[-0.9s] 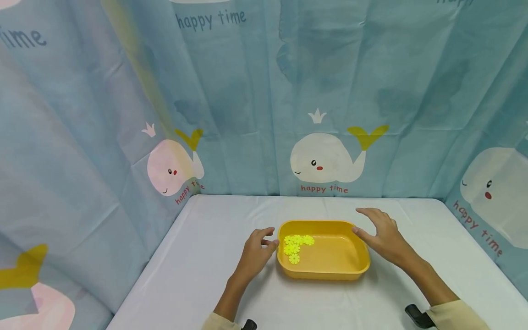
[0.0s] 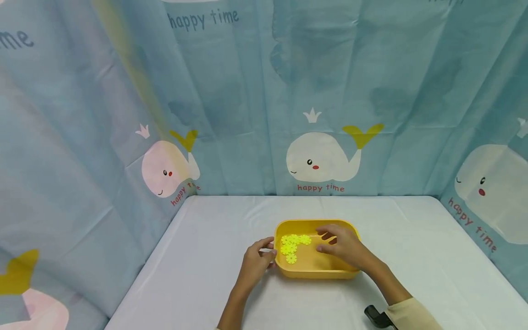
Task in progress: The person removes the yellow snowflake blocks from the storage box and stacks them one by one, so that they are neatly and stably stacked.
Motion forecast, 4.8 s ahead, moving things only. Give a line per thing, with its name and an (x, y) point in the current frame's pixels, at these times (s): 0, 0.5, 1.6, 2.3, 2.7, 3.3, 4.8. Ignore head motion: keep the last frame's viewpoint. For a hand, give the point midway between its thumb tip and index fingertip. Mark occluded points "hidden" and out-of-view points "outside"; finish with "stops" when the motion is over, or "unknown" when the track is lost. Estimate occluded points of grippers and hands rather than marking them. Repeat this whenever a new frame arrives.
yellow snowflake block: (291, 258) (291, 258) (291, 258) (295, 263) (295, 264) (297, 262) (333, 241)
right hand: (312, 241) (299, 253) (288, 262) (289, 265) (290, 267) (291, 265) (332, 240)

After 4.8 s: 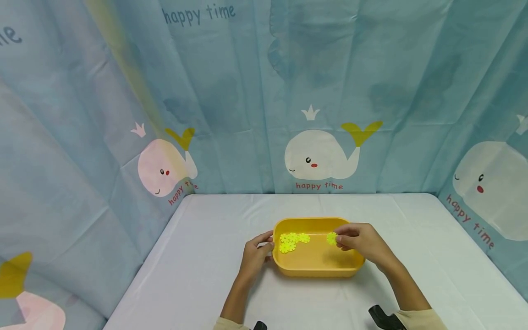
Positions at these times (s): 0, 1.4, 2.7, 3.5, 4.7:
yellow snowflake block: (332, 239) (381, 240) (384, 249) stops
right hand: (331, 239) (385, 240) (391, 248) (376, 232) (327, 230)

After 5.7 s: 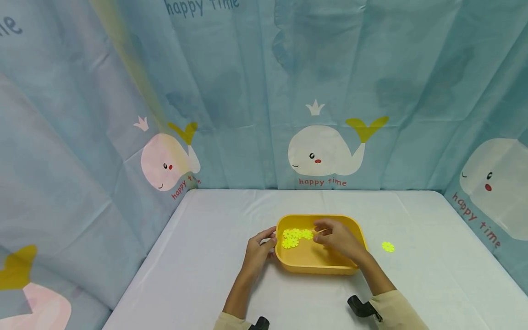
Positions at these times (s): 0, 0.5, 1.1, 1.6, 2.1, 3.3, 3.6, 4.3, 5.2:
yellow snowflake block: (308, 235) (308, 235) (308, 235) (307, 238) (307, 241) (309, 243) (311, 241) (331, 233) (373, 228)
right hand: (309, 233) (306, 236) (302, 238) (303, 241) (302, 244) (307, 244) (310, 242) (331, 232) (375, 228)

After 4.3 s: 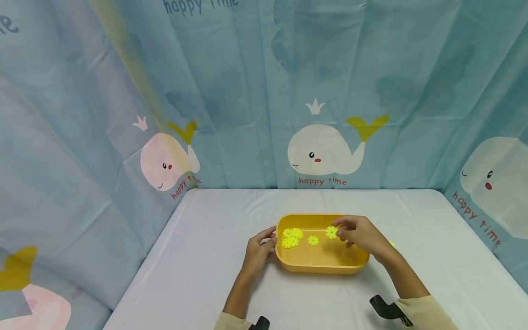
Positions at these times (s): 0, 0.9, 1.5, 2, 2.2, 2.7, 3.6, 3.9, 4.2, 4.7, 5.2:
yellow snowflake block: (332, 233) (373, 228) (388, 234) (390, 241) (390, 244) stops
right hand: (331, 232) (375, 227) (392, 234) (394, 240) (394, 243) (393, 246) (394, 235) (389, 230) (380, 225) (363, 220) (346, 223)

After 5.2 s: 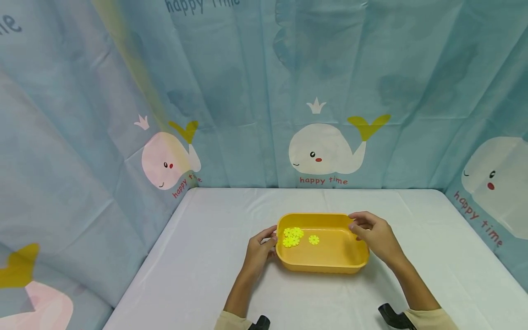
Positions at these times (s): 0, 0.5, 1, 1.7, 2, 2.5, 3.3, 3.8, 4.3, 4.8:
yellow snowflake block: (314, 239) (314, 239) (314, 239) (314, 239) (314, 239) (313, 242) (315, 243) (315, 246) (321, 241) (335, 234)
right hand: (346, 222) (328, 225) (317, 226) (310, 238) (310, 240) (308, 245) (311, 248) (313, 247) (321, 243) (335, 235)

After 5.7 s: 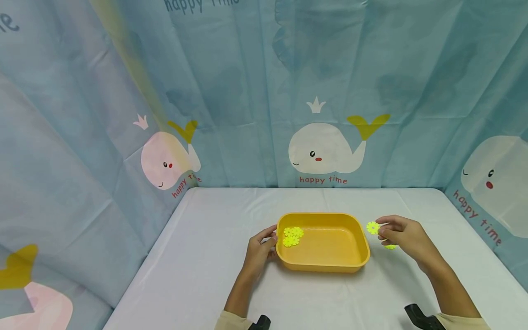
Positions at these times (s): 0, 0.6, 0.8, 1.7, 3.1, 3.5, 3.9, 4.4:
yellow snowflake block: (373, 227) (389, 235) (390, 236) (390, 243) (389, 244) (389, 244) (389, 244) hidden
right hand: (375, 227) (394, 233) (397, 235) (395, 242) (396, 239) (385, 229) (372, 224) (354, 223)

